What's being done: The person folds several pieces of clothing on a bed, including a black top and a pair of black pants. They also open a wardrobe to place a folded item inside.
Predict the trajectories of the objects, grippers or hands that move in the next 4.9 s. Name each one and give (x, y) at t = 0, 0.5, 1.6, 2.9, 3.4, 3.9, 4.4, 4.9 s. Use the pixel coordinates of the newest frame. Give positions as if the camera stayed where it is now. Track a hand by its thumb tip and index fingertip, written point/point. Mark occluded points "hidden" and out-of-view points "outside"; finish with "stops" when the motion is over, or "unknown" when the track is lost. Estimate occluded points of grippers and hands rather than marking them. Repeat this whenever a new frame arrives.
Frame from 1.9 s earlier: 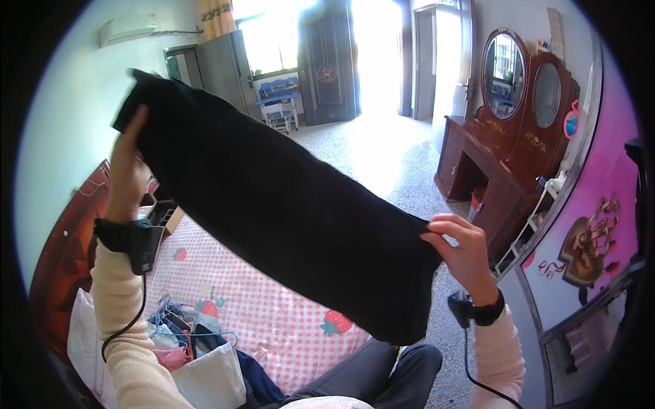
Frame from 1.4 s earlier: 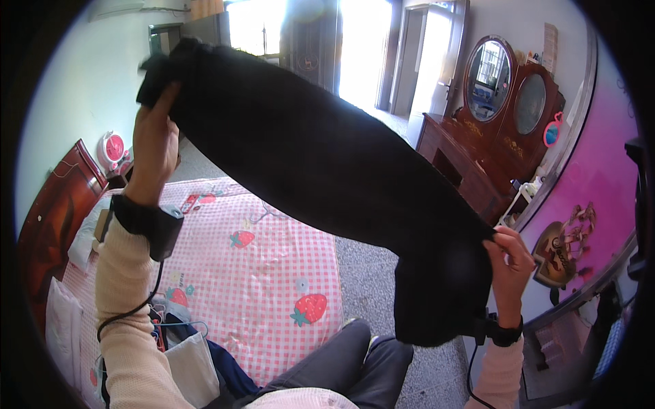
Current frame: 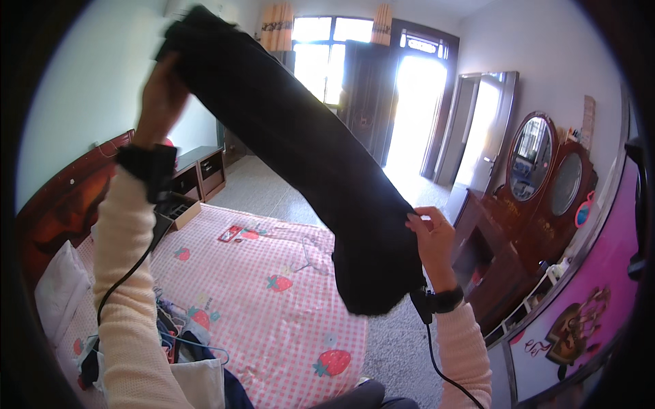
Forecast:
black pants: (312, 158) (296, 359) (311, 334) (308, 348) (310, 334) (311, 340) (312, 338) (310, 332)
left hand: (169, 61)/(185, 48) outside (304, 392)/(321, 374) (292, 381)/(300, 377) (272, 369)/(275, 378) (276, 393)/(272, 396) stops
right hand: (410, 219)/(411, 217) (336, 362)/(335, 360) outside/(291, 403) outside (321, 346)/(319, 345) (309, 380)/(316, 384) (318, 365)/(325, 365) (307, 348)/(310, 336)

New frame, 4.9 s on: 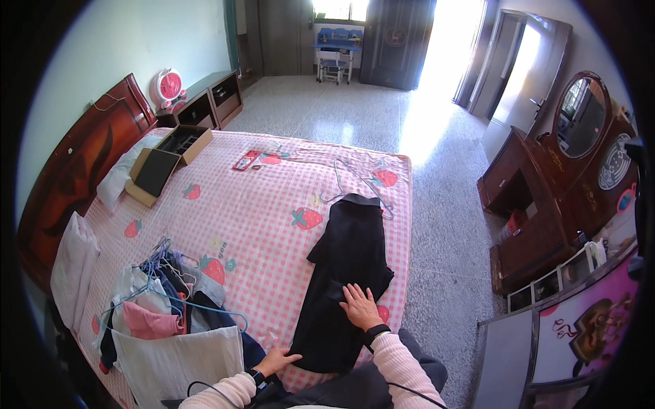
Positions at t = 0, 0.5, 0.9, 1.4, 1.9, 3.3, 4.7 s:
black pants: (343, 281) (348, 278) (346, 289) (343, 321) (341, 304) (346, 298) (355, 280)
left hand: (300, 355)/(295, 357) (304, 372)/(321, 361) (308, 359)/(321, 352) (299, 386)/(313, 379) (343, 269)/(342, 256) (363, 284)/(362, 258) (321, 326)/(325, 306)
right hand: (339, 302)/(342, 286) (341, 301)/(347, 286) (364, 306)/(374, 289) (341, 333)/(338, 322) (362, 339)/(360, 326) (379, 258)/(381, 255) (333, 337)/(336, 309)

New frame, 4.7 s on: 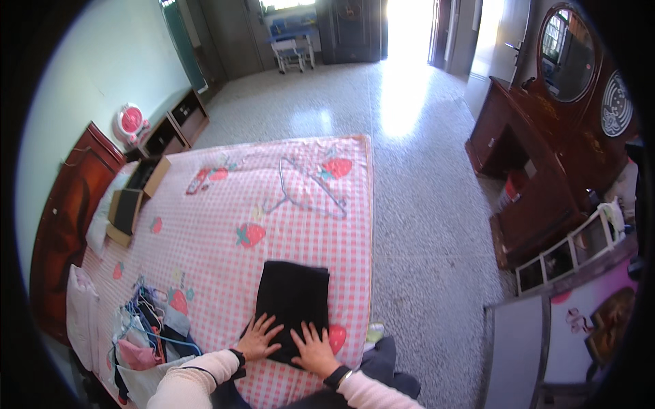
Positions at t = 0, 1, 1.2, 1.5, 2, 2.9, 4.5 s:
black pants: (292, 305) (303, 274) stops
left hand: (281, 347)/(283, 326) (389, 273)/(386, 272) (423, 217)/(419, 217) (491, 155)/(486, 158) (538, 110)/(537, 114) (556, 63)/(560, 66) (560, 85)/(564, 95)
right hand: (294, 358)/(292, 330) (443, 286)/(438, 281) (480, 243)/(472, 241) (527, 172)/(520, 174) (565, 99)/(562, 99) unknown

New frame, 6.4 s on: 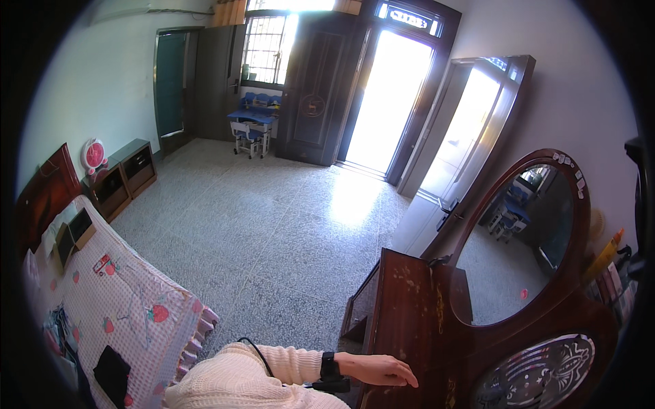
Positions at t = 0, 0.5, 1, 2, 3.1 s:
left hand: (404, 383)/(416, 385) (391, 372)/(404, 374) (349, 335)/(364, 334) (186, 351)/(191, 341) unknown

